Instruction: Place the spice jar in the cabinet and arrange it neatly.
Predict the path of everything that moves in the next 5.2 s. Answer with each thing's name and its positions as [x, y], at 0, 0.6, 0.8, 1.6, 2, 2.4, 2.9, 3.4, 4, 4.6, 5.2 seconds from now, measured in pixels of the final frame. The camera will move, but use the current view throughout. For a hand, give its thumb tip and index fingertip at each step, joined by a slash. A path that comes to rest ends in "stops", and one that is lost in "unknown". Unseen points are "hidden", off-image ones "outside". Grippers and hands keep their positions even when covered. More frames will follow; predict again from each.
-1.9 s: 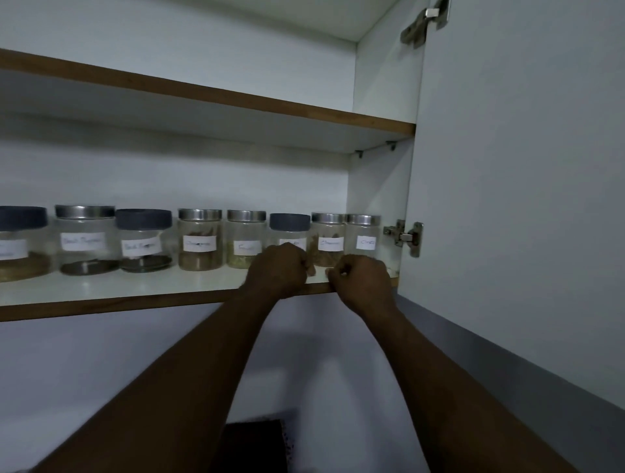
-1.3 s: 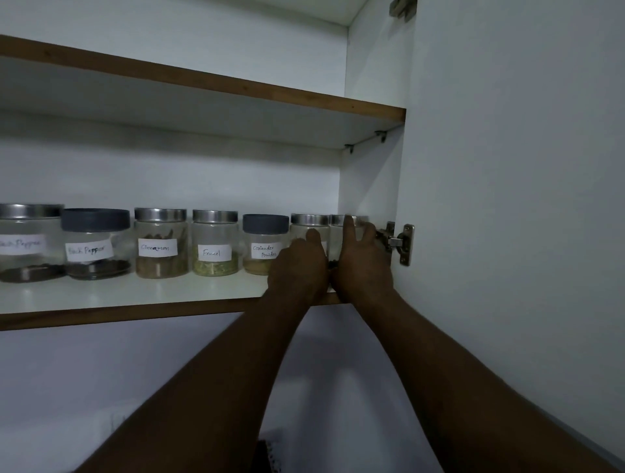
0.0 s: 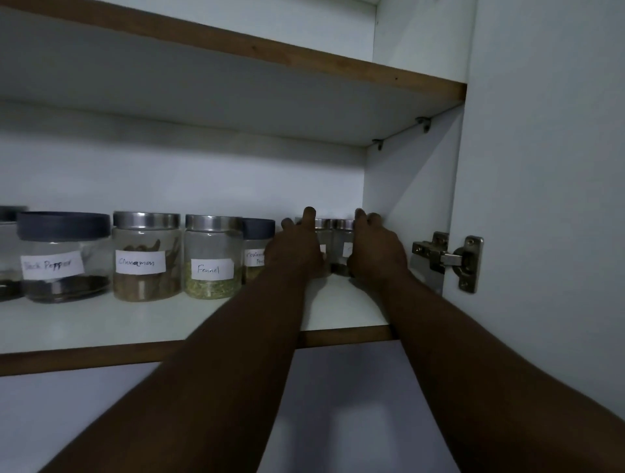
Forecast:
grey-lidded coriander powder jar: [257, 249] [257, 249] [257, 249] [257, 249] [257, 249] [247, 242] [254, 247] [252, 246] [233, 238] stops
steel-lidded fennel jar: [213, 257] [213, 257] [213, 257] [213, 257] [213, 257] [213, 257] [213, 257] [213, 257] [213, 257] [213, 257] [187, 247]
left hand: [324, 257]/[311, 218] [315, 264]/[290, 222] [322, 266]/[287, 223] [310, 278]/[297, 263] [258, 271]/[250, 267] [252, 262]/[237, 255] [245, 277]/[232, 266] [251, 268]/[248, 261] [261, 279]/[252, 263] [233, 286]/[231, 279] [165, 267]/[157, 263]
right hand: [343, 269]/[358, 214] [354, 258]/[356, 222] [355, 257]/[357, 222] [337, 251]/[337, 204] [249, 252]/[245, 209] [260, 259]/[249, 215] [270, 256]/[256, 210] [286, 250]/[265, 208] [306, 229]/[298, 196] [275, 226]/[268, 208] [207, 246]/[201, 211]

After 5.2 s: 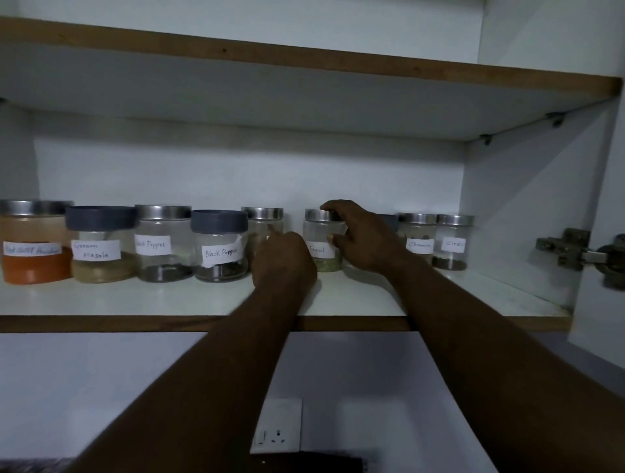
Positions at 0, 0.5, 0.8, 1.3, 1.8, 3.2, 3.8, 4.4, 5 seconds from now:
steel-lidded fennel jar: [323, 240] [329, 239] [335, 239] [336, 238] [335, 239] [332, 234] stops
steel-lidded cinnamon jar: [263, 234] [263, 234] [263, 234] [263, 234] [263, 234] [289, 236] [294, 235] [292, 233] [291, 230]
grey-lidded black pepper jar: [220, 246] [220, 246] [220, 246] [220, 246] [220, 246] [220, 246] [220, 246] [220, 246] [239, 239]
left hand: [300, 256]/[291, 252] [318, 272]/[310, 262] [316, 271]/[317, 256] [315, 272]/[315, 256] [313, 271]/[310, 262] [281, 278]/[280, 262] [286, 278]/[283, 264] [205, 270]/[196, 266] [221, 275]/[219, 264]
right hand: [330, 239]/[325, 208] [324, 251]/[333, 215] [334, 252]/[336, 206] [343, 249]/[336, 204] [340, 251]/[337, 198] [290, 237]/[288, 207] [300, 239]/[297, 205] [253, 245]/[251, 207] [241, 248]/[243, 211]

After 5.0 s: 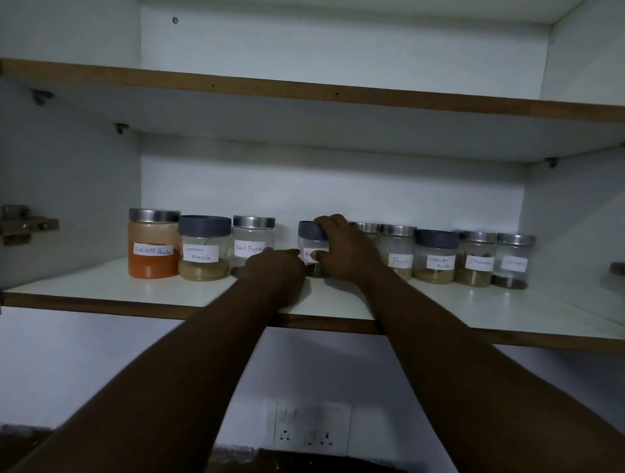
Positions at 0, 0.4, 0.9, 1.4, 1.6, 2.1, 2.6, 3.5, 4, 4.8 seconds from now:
steel-lidded black pepper jar: [253, 245] [253, 245] [253, 245] [253, 245] [253, 239] [279, 241] stops
grey-lidded garam masala jar: [204, 248] [204, 248] [204, 248] [204, 248] [204, 248] [204, 248] [204, 248] [213, 244] [231, 241] [224, 241]
left hand: [299, 280]/[294, 271] [303, 273]/[298, 265] [296, 268]/[292, 264] [252, 275]/[239, 264] [254, 275]/[243, 267] [269, 275]/[263, 263] [269, 273]/[262, 265] [204, 279]/[198, 263] [228, 273]/[225, 260] [226, 271]/[226, 254]
right hand: [314, 257]/[316, 224] [324, 258]/[324, 213] [323, 247]/[324, 203] [253, 249]/[258, 203] [245, 248]/[252, 210] [286, 259]/[282, 208] [282, 248]/[279, 190] [215, 251]/[219, 206] [235, 259]/[243, 204] [304, 233]/[326, 211]

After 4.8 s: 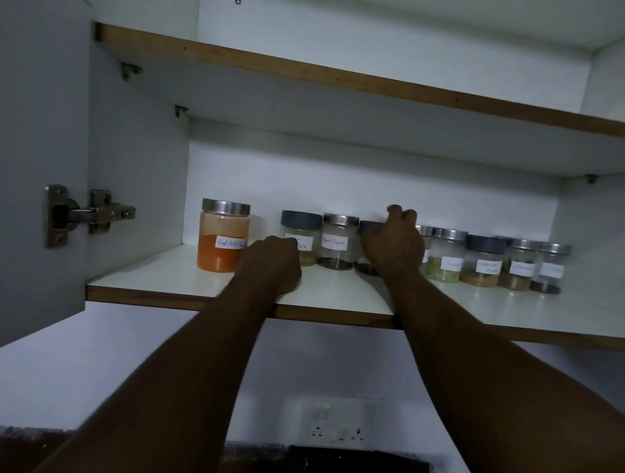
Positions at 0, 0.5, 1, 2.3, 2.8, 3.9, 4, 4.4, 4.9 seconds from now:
steel-lidded black pepper jar: [338, 242] [338, 242] [338, 242] [338, 242] [338, 242] [338, 242] [338, 242] [338, 242] [317, 249]
grey-lidded garam masala jar: [300, 238] [300, 238] [300, 238] [298, 238] [279, 231] stops
red chilli powder jar: [224, 235] [224, 235] [224, 235] [224, 235] [224, 235] [246, 231] [249, 231] stops
left hand: [293, 269]/[289, 251] [295, 270]/[293, 250] [294, 269]/[293, 254] [292, 270]/[282, 257] [222, 260]/[197, 247] [234, 266]/[230, 240] [233, 266]/[231, 241] [224, 261]/[218, 247] [241, 257]/[239, 238]
right hand: [370, 233]/[389, 212] [372, 242]/[372, 227] [364, 240]/[367, 225] [314, 240]/[312, 226] [274, 251]/[276, 218] [251, 236]/[247, 196] [250, 238]/[250, 196] [250, 236]/[249, 194] [310, 206]/[324, 208]

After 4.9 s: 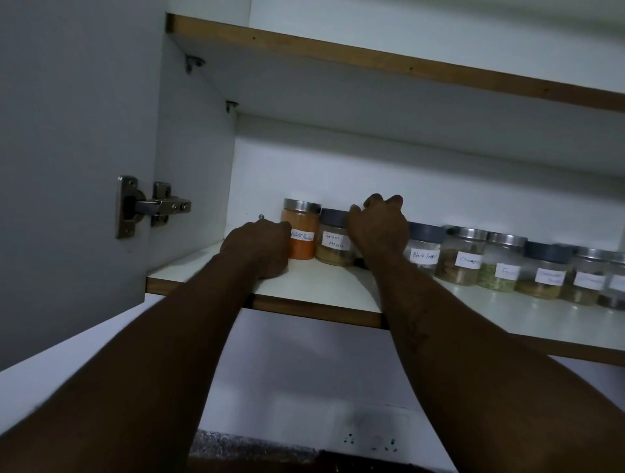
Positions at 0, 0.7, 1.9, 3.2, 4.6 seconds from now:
steel-lidded black pepper jar: [362, 250] [372, 249] [387, 239] stops
left hand: [287, 255]/[285, 236] [297, 256]/[300, 235] [296, 257]/[295, 243] [291, 258]/[283, 247] [333, 290]/[328, 283]
right hand: [358, 205]/[371, 208] [373, 204]/[387, 206] [326, 228]/[341, 190] [335, 251]/[335, 206] [354, 285]/[355, 298]

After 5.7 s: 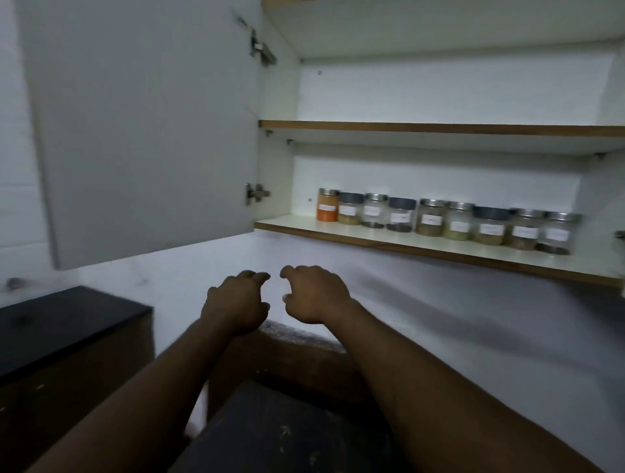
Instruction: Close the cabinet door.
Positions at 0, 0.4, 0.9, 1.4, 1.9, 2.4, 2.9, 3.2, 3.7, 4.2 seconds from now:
wood-grain cabinet door with white inner face: [148, 122] [148, 122] [109, 72] [135, 84] [275, 102] [325, 116] [328, 132] [322, 137] [317, 142] [320, 150]
left hand: [268, 303]/[268, 270] [118, 277]/[118, 269] [57, 247]/[43, 222] [105, 227]/[108, 268] [315, 265]/[297, 221] [385, 254]/[362, 190] [394, 236]/[379, 191] [380, 247]/[380, 198] [377, 248]/[380, 200] [410, 266]/[419, 234]
right hand: [285, 296]/[283, 272] [158, 283]/[150, 257] [75, 264]/[41, 221] [126, 206]/[145, 189] [324, 214]/[330, 225] [381, 225]/[387, 222] [388, 231]/[404, 217] [391, 243]/[404, 207] [391, 252]/[396, 212] [429, 262]/[436, 248]

